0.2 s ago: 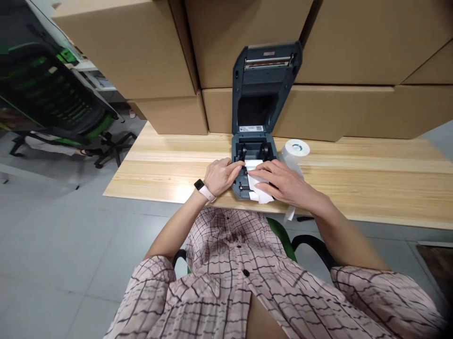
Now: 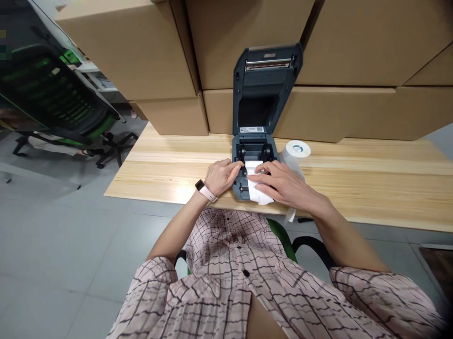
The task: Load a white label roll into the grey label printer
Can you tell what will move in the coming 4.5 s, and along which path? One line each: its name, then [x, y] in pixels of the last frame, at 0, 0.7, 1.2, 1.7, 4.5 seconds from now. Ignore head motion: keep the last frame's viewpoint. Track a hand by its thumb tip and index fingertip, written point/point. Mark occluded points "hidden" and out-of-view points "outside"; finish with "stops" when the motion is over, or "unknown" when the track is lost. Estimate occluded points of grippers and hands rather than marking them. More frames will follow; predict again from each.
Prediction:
grey label printer with hinged lid: [255, 132] [255, 132] [255, 132] [259, 136] [253, 159]
left hand: [240, 165]/[242, 165] [240, 166]/[243, 165] [243, 179]/[242, 178] [220, 200]/[218, 202] unknown
right hand: [256, 185]/[247, 180] [257, 190]/[250, 184] [273, 175]/[264, 166] [327, 53]/[281, 74] [268, 174]/[268, 134]

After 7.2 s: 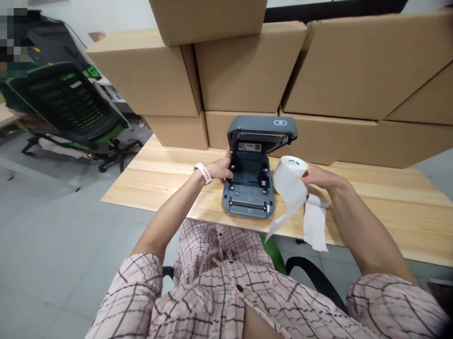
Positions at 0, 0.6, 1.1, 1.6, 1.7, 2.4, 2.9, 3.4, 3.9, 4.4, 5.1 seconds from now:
grey label printer with hinged lid: [251, 160] [251, 160] [251, 160] [251, 160] [251, 160] [251, 160] [251, 160] [251, 160] [250, 178] stops
large white label roll: [291, 173] [266, 154] [249, 175] stops
left hand: [233, 179]/[232, 142] [234, 179]/[228, 144] [233, 178]/[231, 148] [236, 177]/[236, 153] [237, 175]/[236, 154] [238, 171]/[236, 157] [249, 187]/[255, 175] [258, 230]/[263, 205] [242, 243]/[258, 236] [242, 190]/[233, 169] [251, 225]/[245, 237]
right hand: [286, 189]/[276, 172] [269, 171]/[262, 154] [246, 186]/[249, 172] [244, 186]/[247, 174] [245, 186]/[247, 174] [243, 194]/[234, 185] [242, 223]/[235, 205] [307, 85]/[294, 80] [274, 182]/[256, 172] [266, 196]/[275, 175] [266, 197]/[273, 174]

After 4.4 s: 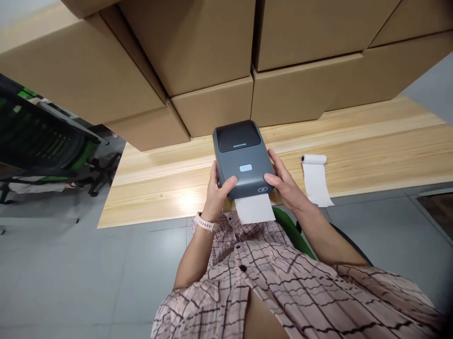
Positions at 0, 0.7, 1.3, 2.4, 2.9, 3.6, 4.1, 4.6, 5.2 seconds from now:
grey label printer with hinged lid: [243, 161] [243, 163] [243, 163] [243, 147] [233, 128] stops
large white label roll: [239, 155] [239, 155] [239, 155] [239, 155] [239, 155] [238, 155] [289, 134] [277, 140] [277, 140]
small white paper roll: [314, 159] [314, 159] [314, 159] [314, 159] [314, 159] [314, 159] [314, 159] [314, 159] [266, 166]
left hand: [237, 176]/[222, 156] [256, 209]/[253, 220] [225, 199]/[230, 214] [202, 157]/[209, 140] [225, 164]/[216, 150] [222, 165]/[222, 155] stops
right hand: [263, 175]/[267, 149] [264, 175]/[264, 148] [249, 178]/[242, 172] [282, 145]/[272, 108] [238, 61]/[253, 11] [241, 166]/[221, 141] [287, 143]/[281, 120] [323, 133]/[317, 127] [269, 169]/[258, 156]

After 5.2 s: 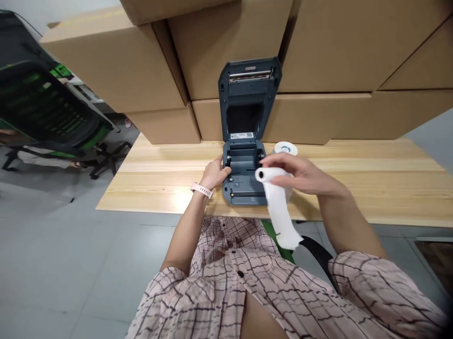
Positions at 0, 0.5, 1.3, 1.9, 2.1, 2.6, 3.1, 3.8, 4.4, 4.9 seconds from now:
grey label printer with hinged lid: [245, 137] [245, 137] [245, 137] [245, 137] [245, 137] [245, 137] [245, 137] [245, 137] [248, 164] [248, 169]
small white paper roll: [271, 175] [245, 172] stops
left hand: [228, 169]/[230, 159] [231, 166]/[222, 151] [235, 164]/[227, 146] [234, 165]/[226, 146] [234, 165]/[226, 147] [237, 164]/[227, 145] [237, 164]/[225, 147] [257, 218]/[257, 193] [223, 210]/[226, 193] [235, 180]/[226, 161]
right hand: [272, 180]/[264, 166] [244, 173]/[235, 168] [246, 169]/[233, 168] [243, 176]/[235, 169] [243, 179]/[235, 169] [239, 181]/[235, 168] [238, 181]/[236, 166] [291, 90]/[283, 85] [276, 157]/[258, 152] [259, 184]/[273, 156]

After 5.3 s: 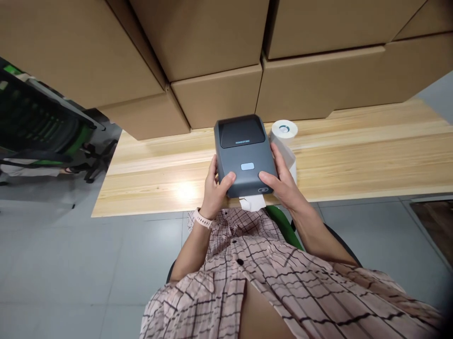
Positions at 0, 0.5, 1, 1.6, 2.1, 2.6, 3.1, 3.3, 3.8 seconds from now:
grey label printer with hinged lid: [243, 157] [244, 157] [244, 157] [246, 145] [238, 120] stops
small white paper roll: [242, 158] [242, 158] [242, 158] [242, 158] [242, 158] [242, 158] [253, 157] [342, 157] [303, 161]
left hand: [234, 171]/[221, 151] [257, 199]/[260, 207] [213, 194]/[225, 203] [220, 151]/[217, 140] [230, 157]/[218, 141] [229, 158]/[218, 136] [222, 159]/[215, 133] [221, 158]/[216, 137] [221, 158]/[217, 139]
right hand: [259, 172]/[271, 142] [261, 169]/[270, 142] [250, 176]/[243, 169] [285, 148]/[288, 86] [251, 39]/outside [235, 140]/[239, 144] [257, 165]/[237, 147] [335, 164]/[333, 137] [305, 157]/[300, 137]

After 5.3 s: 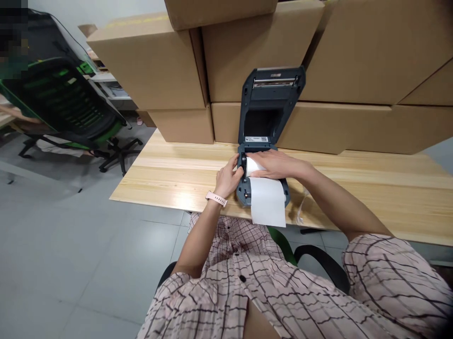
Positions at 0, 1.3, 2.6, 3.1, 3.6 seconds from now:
grey label printer with hinged lid: [260, 138] [260, 138] [260, 138] [265, 163] [259, 167]
left hand: [240, 169]/[240, 154] [241, 167]/[241, 152] [258, 199]/[239, 173] [252, 199]/[227, 172] [254, 184]/[247, 168]
right hand: [250, 176]/[246, 159] [256, 210]/[249, 191] [312, 92]/[278, 103] [297, 156]/[280, 146] [281, 185]/[286, 163]

